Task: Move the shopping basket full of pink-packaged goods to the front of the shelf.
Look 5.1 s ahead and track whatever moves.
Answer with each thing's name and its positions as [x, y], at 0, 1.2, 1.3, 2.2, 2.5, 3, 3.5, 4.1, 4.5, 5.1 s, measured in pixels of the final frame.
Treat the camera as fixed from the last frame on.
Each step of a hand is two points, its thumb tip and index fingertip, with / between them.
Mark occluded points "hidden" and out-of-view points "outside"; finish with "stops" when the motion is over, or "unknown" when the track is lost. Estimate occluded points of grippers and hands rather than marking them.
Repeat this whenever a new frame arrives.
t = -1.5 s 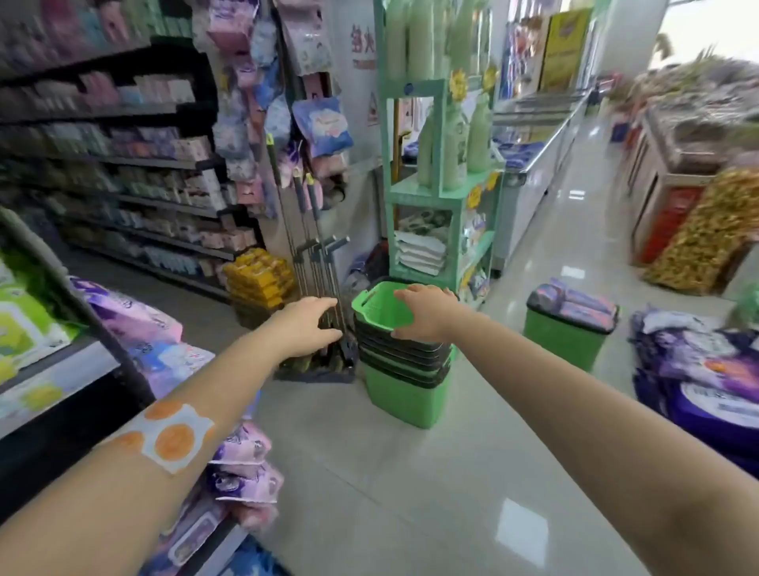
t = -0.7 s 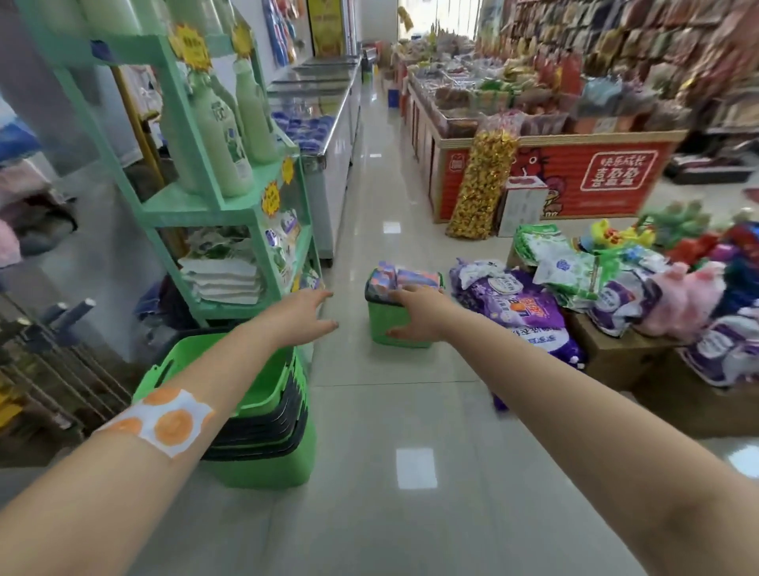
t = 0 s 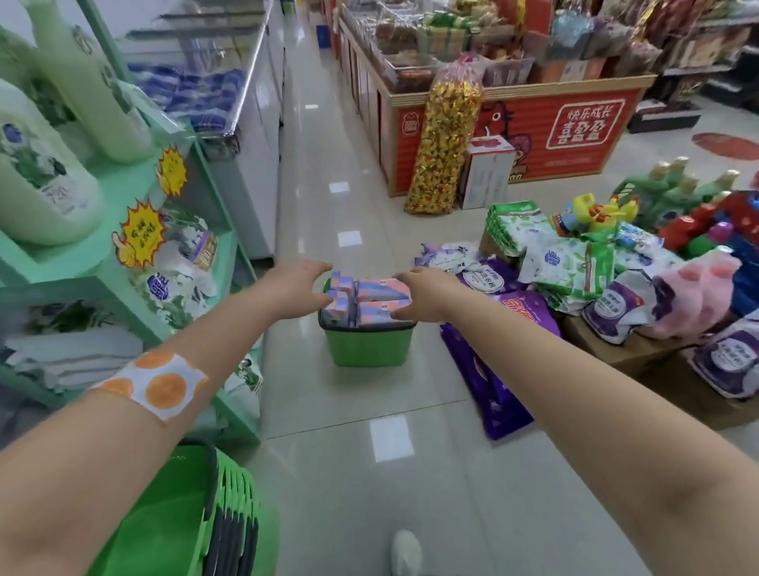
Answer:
green shopping basket with black handle: [369, 327] [369, 327] [369, 327] [369, 327] [369, 327] [366, 312] [369, 320] [391, 325] [421, 321] [485, 378]
left hand: [332, 291]/[330, 255] [348, 249]/[352, 242] [351, 260]/[354, 254] [355, 327]/[355, 323] [353, 335]/[352, 330] [342, 324]/[345, 317] [350, 287]/[350, 287] [371, 278]/[373, 278] [408, 274]/[410, 268] [486, 316]/[501, 311]
right hand: [390, 308]/[397, 276] [375, 260]/[381, 255] [375, 270]/[380, 265] [382, 332]/[384, 326] [383, 335]/[386, 329] [385, 315]/[387, 311] [387, 291]/[389, 288] [412, 290]/[415, 291] [439, 289]/[450, 292] [519, 360]/[536, 368]

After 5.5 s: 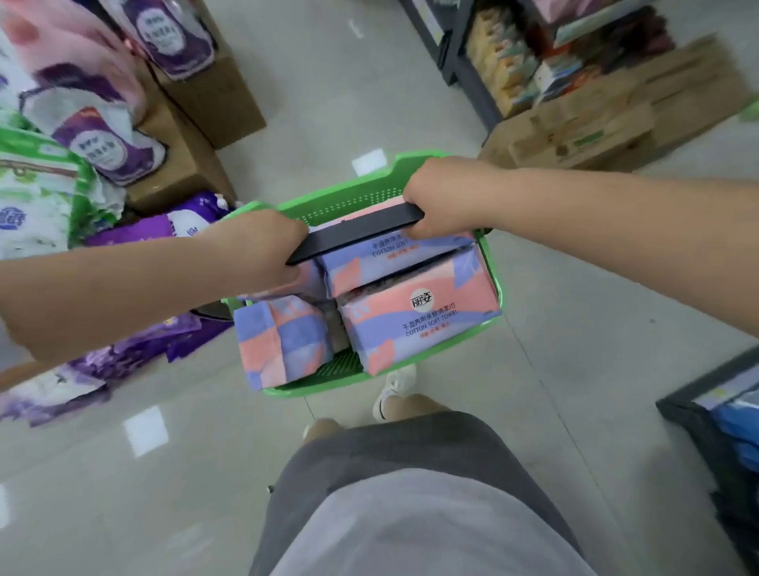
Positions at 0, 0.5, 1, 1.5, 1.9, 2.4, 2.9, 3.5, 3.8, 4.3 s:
green shopping basket with black handle: [362, 276] [553, 138] outside outside outside outside outside outside outside outside
left hand: [306, 263]/[285, 254] [517, 81]/[502, 73] outside outside outside outside outside outside outside outside
right hand: [402, 228]/[431, 216] [630, 113]/[677, 105] outside outside outside outside outside outside outside outside

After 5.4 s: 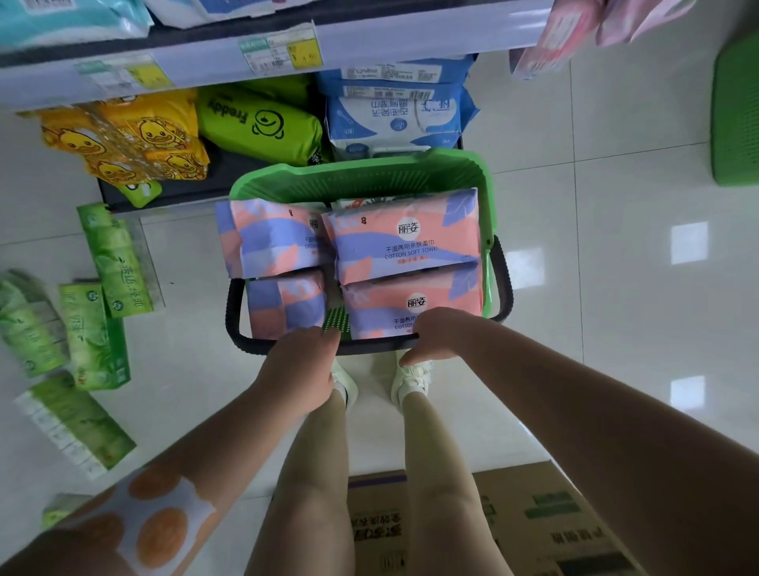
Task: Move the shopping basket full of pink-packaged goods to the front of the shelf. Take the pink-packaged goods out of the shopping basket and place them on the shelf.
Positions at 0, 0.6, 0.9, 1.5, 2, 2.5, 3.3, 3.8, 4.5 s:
pink and blue cotton towel pack: [406, 235] [406, 235] [406, 235] [406, 235] [406, 235] [404, 225] [466, 157] hidden hidden
left hand: [325, 356]/[326, 341] [334, 369]/[333, 353] [338, 379]/[336, 345] [316, 410]/[331, 371] [367, 333]/[352, 286] [371, 266]/[349, 254] [397, 251]/[370, 199] unknown
right hand: [398, 361]/[428, 351] [406, 365]/[411, 342] [409, 364]/[408, 328] [418, 371]/[426, 324] [487, 297]/[497, 270] [462, 234]/[459, 222] [571, 181]/[575, 126] unknown

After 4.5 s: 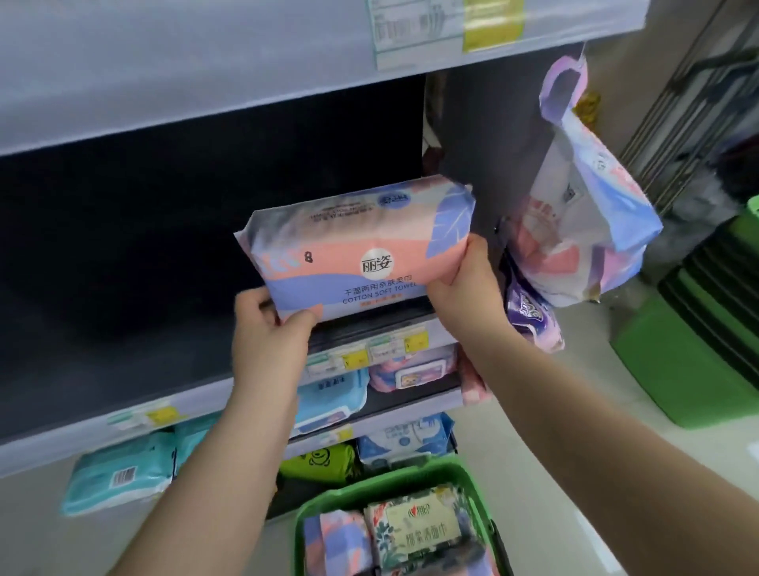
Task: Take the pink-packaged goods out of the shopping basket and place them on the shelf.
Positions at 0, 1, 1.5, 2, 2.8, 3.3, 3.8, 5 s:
pink and blue cotton towel pack: [362, 252] [356, 175] [358, 176] [364, 185] stops
pink and blue cotton towel pack: [457, 563] [457, 563] [457, 563] [457, 563] [457, 563] outside [430, 561] [390, 266]
left hand: [316, 303]/[285, 283] [321, 193]/[308, 198] [364, 240]/[325, 192] [445, 436]/[431, 369] outside outside outside/[387, 569] [326, 316]/[288, 271]
right hand: [436, 274]/[448, 240] [391, 195]/[397, 189] [386, 218]/[396, 168] [430, 377]/[427, 311] [475, 561]/[472, 520] outside [469, 545]/[479, 530] [484, 289]/[473, 230]

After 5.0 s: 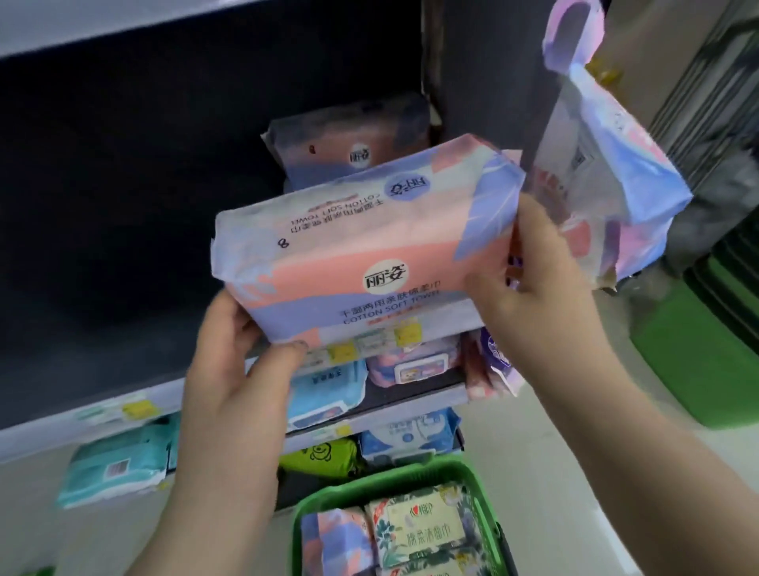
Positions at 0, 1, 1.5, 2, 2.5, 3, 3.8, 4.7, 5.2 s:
pink and blue cotton towel pack: [370, 247] [333, 81] [335, 79] hidden hidden hidden hidden [344, 82] [344, 82]
pink and blue cotton towel pack: [337, 542] [337, 542] [337, 542] [337, 542] [337, 542] [332, 535] [320, 530] [272, 351] [359, 225]
left hand: [304, 304]/[265, 255] [281, 125]/[276, 78] [299, 129]/[252, 78] [365, 370]/[324, 286] outside/[320, 554] [350, 538]/[289, 541] [297, 554]/[289, 536] [174, 506]/[169, 348] [303, 257]/[280, 215]
right hand: [475, 271]/[464, 205] [401, 88]/[409, 54] [379, 106]/[412, 61] [408, 311]/[400, 234] [414, 523]/[393, 469] [423, 565]/[410, 509] [412, 535]/[399, 487] [440, 314]/[424, 278] [430, 231]/[439, 190]

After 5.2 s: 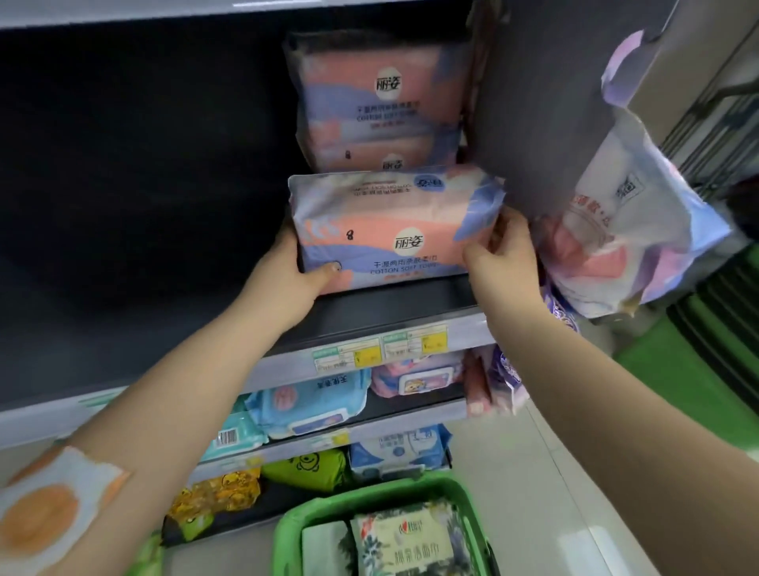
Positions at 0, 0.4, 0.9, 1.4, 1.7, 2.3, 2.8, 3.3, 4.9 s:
pink and blue cotton towel pack: [395, 229] [401, 203] [396, 193] [399, 193] [395, 206] hidden hidden hidden hidden
pink and blue cotton towel pack: outside outside outside outside outside outside outside outside [444, 228]
left hand: [337, 255]/[315, 212] [350, 232]/[325, 201] [339, 222]/[328, 200] [347, 226]/[326, 191] [374, 280]/[344, 217] outside outside outside [430, 341]/[375, 226]
right hand: [469, 241]/[478, 203] [471, 216]/[474, 210] [456, 237]/[450, 212] [457, 235]/[453, 212] [420, 260]/[428, 227] [433, 496]/[422, 453] [448, 539]/[441, 502] [450, 559]/[442, 523] [576, 250]/[580, 169]

